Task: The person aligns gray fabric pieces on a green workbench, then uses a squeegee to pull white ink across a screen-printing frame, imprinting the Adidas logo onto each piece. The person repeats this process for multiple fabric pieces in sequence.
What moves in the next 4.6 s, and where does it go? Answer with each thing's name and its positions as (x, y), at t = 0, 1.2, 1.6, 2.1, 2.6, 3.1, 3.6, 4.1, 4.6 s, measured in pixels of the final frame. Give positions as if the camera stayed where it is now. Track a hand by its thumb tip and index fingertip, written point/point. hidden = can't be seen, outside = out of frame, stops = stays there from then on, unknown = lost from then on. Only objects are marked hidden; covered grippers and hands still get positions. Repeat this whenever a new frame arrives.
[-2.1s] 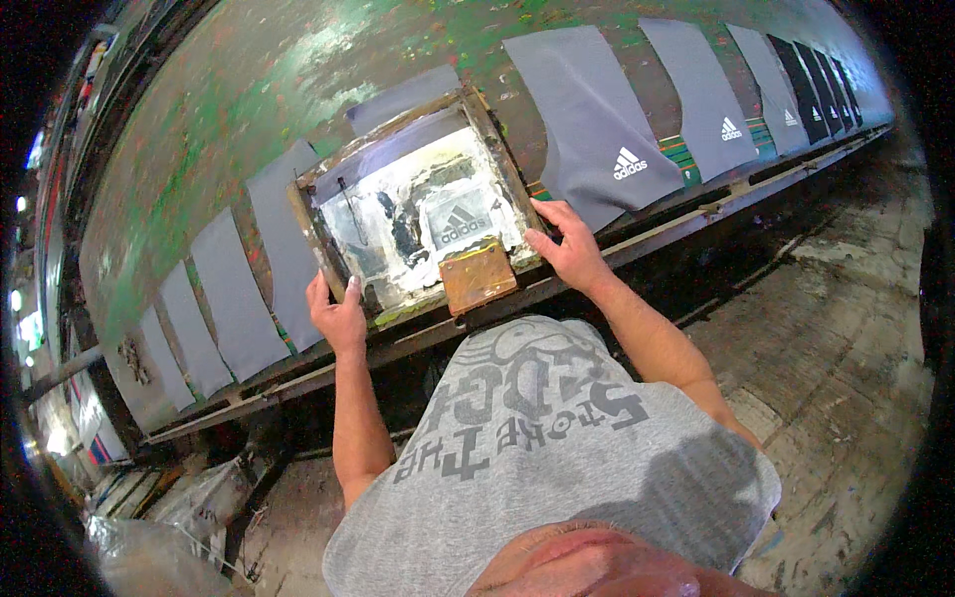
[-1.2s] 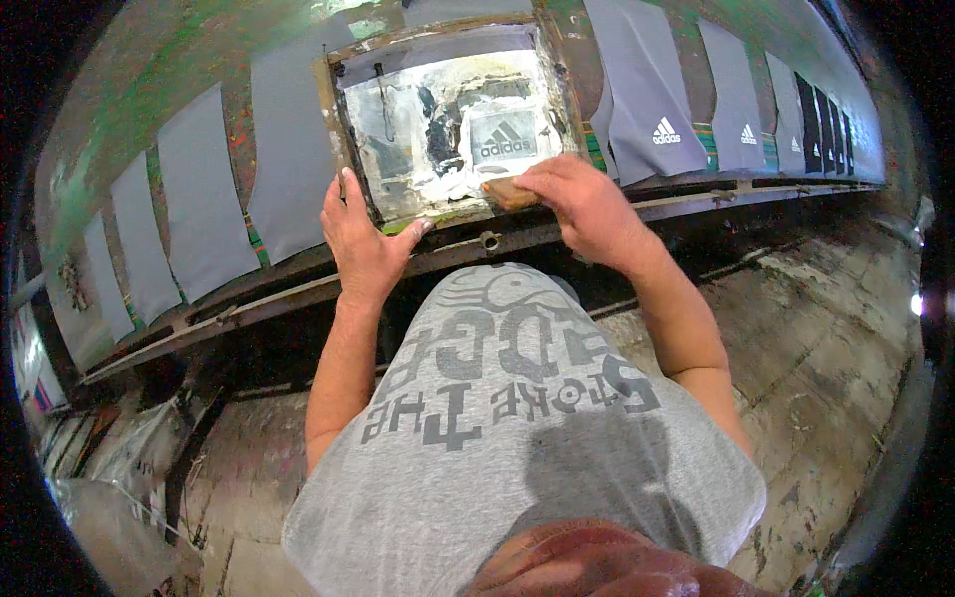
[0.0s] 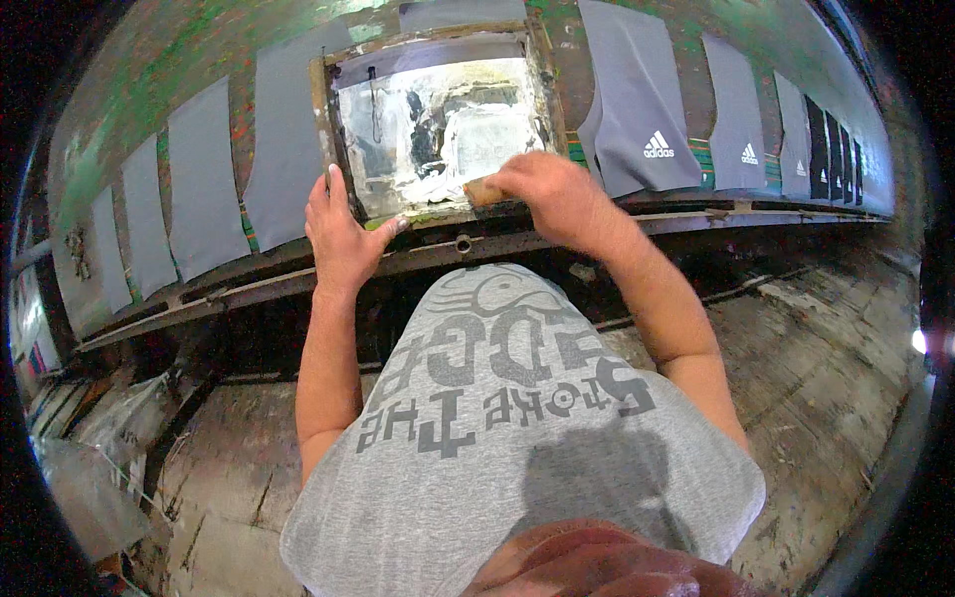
wooden screen-printing frame: (440, 127) (436, 131) (440, 131) (440, 130) (436, 124) (434, 124) (436, 116) (444, 117) (402, 105)
wooden squeegee: (495, 188) (494, 125) (495, 201) stops
left hand: (395, 222)/(332, 168) (392, 221)/(330, 167) (358, 176)/(319, 161) (354, 179)/(341, 178) (354, 188)/(332, 175) (350, 183)/(333, 178) (342, 178)/(326, 175) (350, 173)/(334, 165) (298, 180)/(286, 183)
right hand: (524, 196)/(491, 179) (521, 139)/(487, 124) (514, 223)/(493, 206) (456, 28)/(460, 22) (434, 8)/(451, 14) outside (561, 176)/(571, 137) (557, 181)/(566, 151) (591, 120)/(597, 92)

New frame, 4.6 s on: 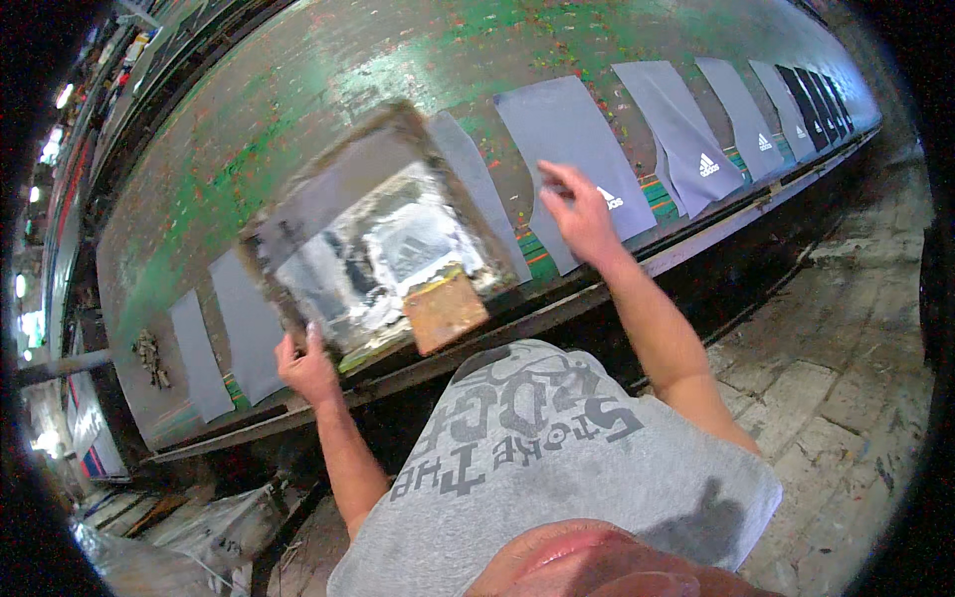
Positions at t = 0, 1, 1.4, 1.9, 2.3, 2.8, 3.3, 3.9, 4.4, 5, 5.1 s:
wooden screen-printing frame: (380, 239) (283, 314) (287, 313) (381, 248) (410, 250) stops
wooden squeegee: (445, 309) (445, 309) (445, 309) (445, 309) (445, 309) (445, 309) (469, 319) (467, 319) (448, 268) (460, 277) (469, 299)
gray fabric piece: (480, 187) (435, 232) (430, 221) (409, 183) (389, 148) stops
left hand: (311, 327)/(302, 331) (267, 418)/(262, 414) (266, 419)/(262, 415) (328, 332)/(314, 330) (350, 317)/(336, 310) (346, 317)/(334, 311) (360, 320)/(319, 307) (410, 344)/(356, 306) (406, 344)/(356, 306) stops
right hand: (542, 196)/(538, 166) (446, 134)/(437, 123) (432, 113)/(426, 98) (519, 262)/(511, 227) (528, 285)/(526, 245) (523, 287)/(523, 243) (498, 328)/(486, 299) (507, 318)/(475, 306) (477, 278)/(445, 268) (484, 282)/(453, 277) (491, 306)/(461, 298)

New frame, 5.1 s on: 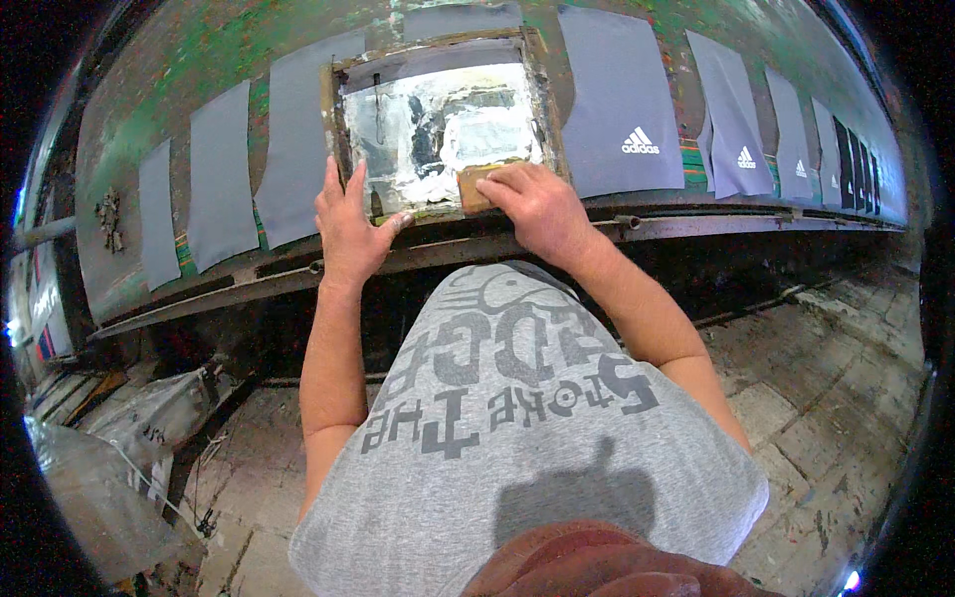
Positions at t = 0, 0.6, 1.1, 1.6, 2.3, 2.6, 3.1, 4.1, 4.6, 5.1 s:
wooden squeegee: (492, 187) (493, 183) (497, 184) (498, 169) (492, 194) (491, 209) (501, 208) stops
left hand: (401, 218)/(361, 162) (401, 215)/(362, 159) (408, 220)/(366, 165) (397, 229)/(368, 171) (370, 199)/(324, 158) (348, 168)/(331, 167) (356, 176)/(343, 178) stops
right hand: (512, 200)/(485, 182) (518, 189)/(490, 176) (524, 190)/(494, 176) (527, 180)/(496, 161) (510, 209)/(489, 190) (513, 226)/(499, 194) (452, 32)/(464, 30) (612, 8)/outside (559, 192)/(566, 163) (554, 193)/(563, 170)

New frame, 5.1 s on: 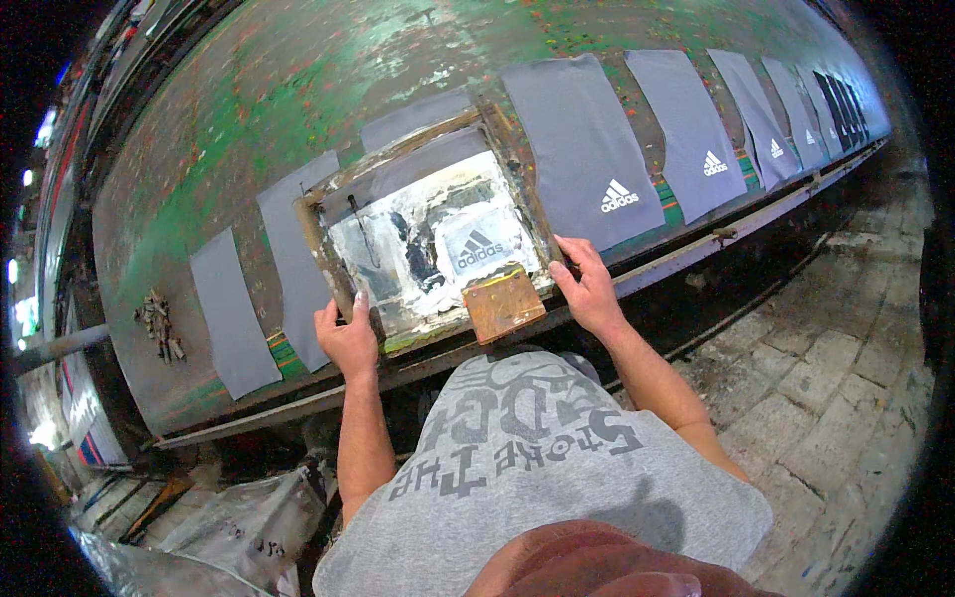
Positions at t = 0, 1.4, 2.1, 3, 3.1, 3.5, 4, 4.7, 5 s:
wooden screen-printing frame: (425, 228) (432, 227) (437, 223) (457, 232) stops
left hand: (360, 295)/(347, 294) (396, 332)/(341, 295) (403, 328)/(354, 294) (537, 302)/(550, 285) (606, 297)/(627, 278) (627, 282)/(630, 276) (575, 261)/(573, 258) stops
right hand: (551, 268)/(555, 239) (499, 321)/(484, 305) (511, 330)/(492, 311) (642, 290)/(647, 284) (668, 274)/(670, 266) (699, 222)/(704, 219) (649, 221)/(656, 216) (650, 217)/(653, 215) (648, 212)/(651, 209)

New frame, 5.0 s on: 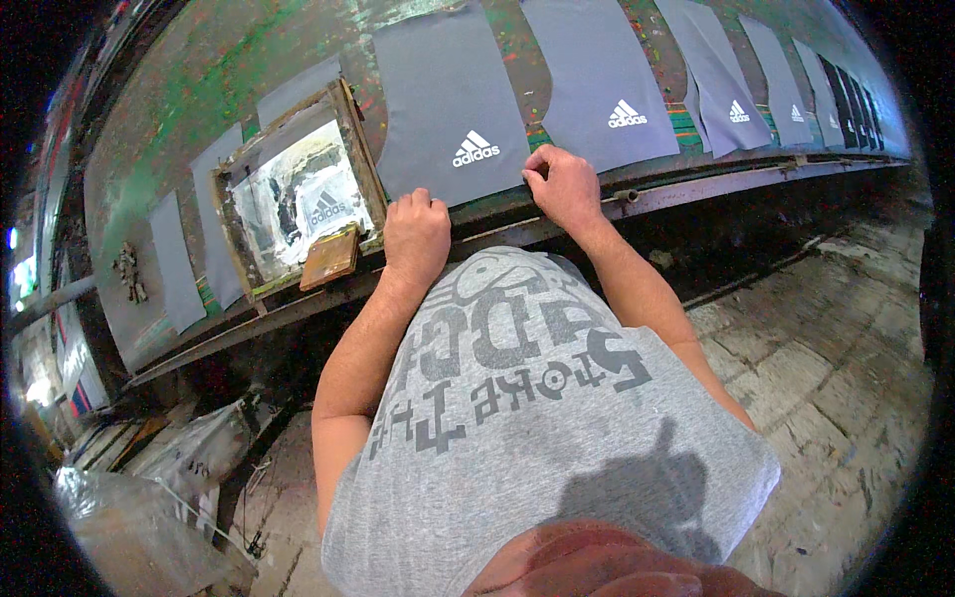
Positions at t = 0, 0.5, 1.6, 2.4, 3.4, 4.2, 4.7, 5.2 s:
wooden screen-printing frame: (298, 194) (298, 194) (331, 185) (314, 188) (322, 189) stops
wooden squeegee: (330, 257) (330, 257) (343, 253) (350, 258) (343, 254) (335, 226) (345, 252) (336, 231)
left hand: (435, 215)/(432, 215) (442, 246)/(449, 228) (259, 250)/(240, 231) (262, 259)/(243, 239) (287, 274)/(240, 246) (301, 279)/(252, 244) stops
right hand: (527, 172)/(533, 168) (541, 166)/(541, 158) (369, 275)/(340, 258) (381, 235)/(394, 195) (340, 278)/(325, 257) (345, 228)/(321, 218) (351, 268)/(332, 254) (344, 246)/(327, 230)

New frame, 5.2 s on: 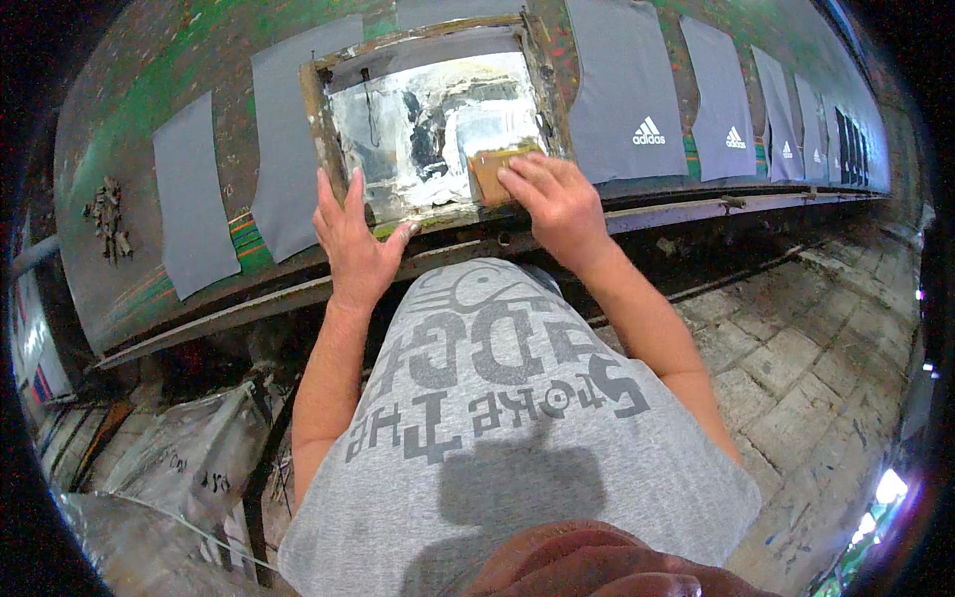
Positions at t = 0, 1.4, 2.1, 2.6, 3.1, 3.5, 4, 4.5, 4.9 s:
wooden screen-printing frame: (437, 127) (431, 129) (435, 131) (437, 129) (432, 132) (436, 135) (434, 129) (376, 132) (289, 146)
wooden squeegee: (506, 175) (489, 160) (501, 187) (499, 191) (512, 184) stops
left hand: (404, 225)/(357, 170) (407, 226)/(354, 169) (407, 228)/(355, 175) (394, 216)/(319, 172) (342, 182)/(322, 183) (345, 183)/(329, 185) (348, 191)/(330, 190) (288, 209)/(277, 215) (211, 223)/(210, 236)
right hand: (521, 194)/(507, 170) (527, 167)/(499, 155) (538, 178)/(510, 170) (522, 206)/(501, 191) (528, 75)/(524, 52) outside outside/(474, 8) (523, 27)/(514, 21) (626, 17)/(623, 13)

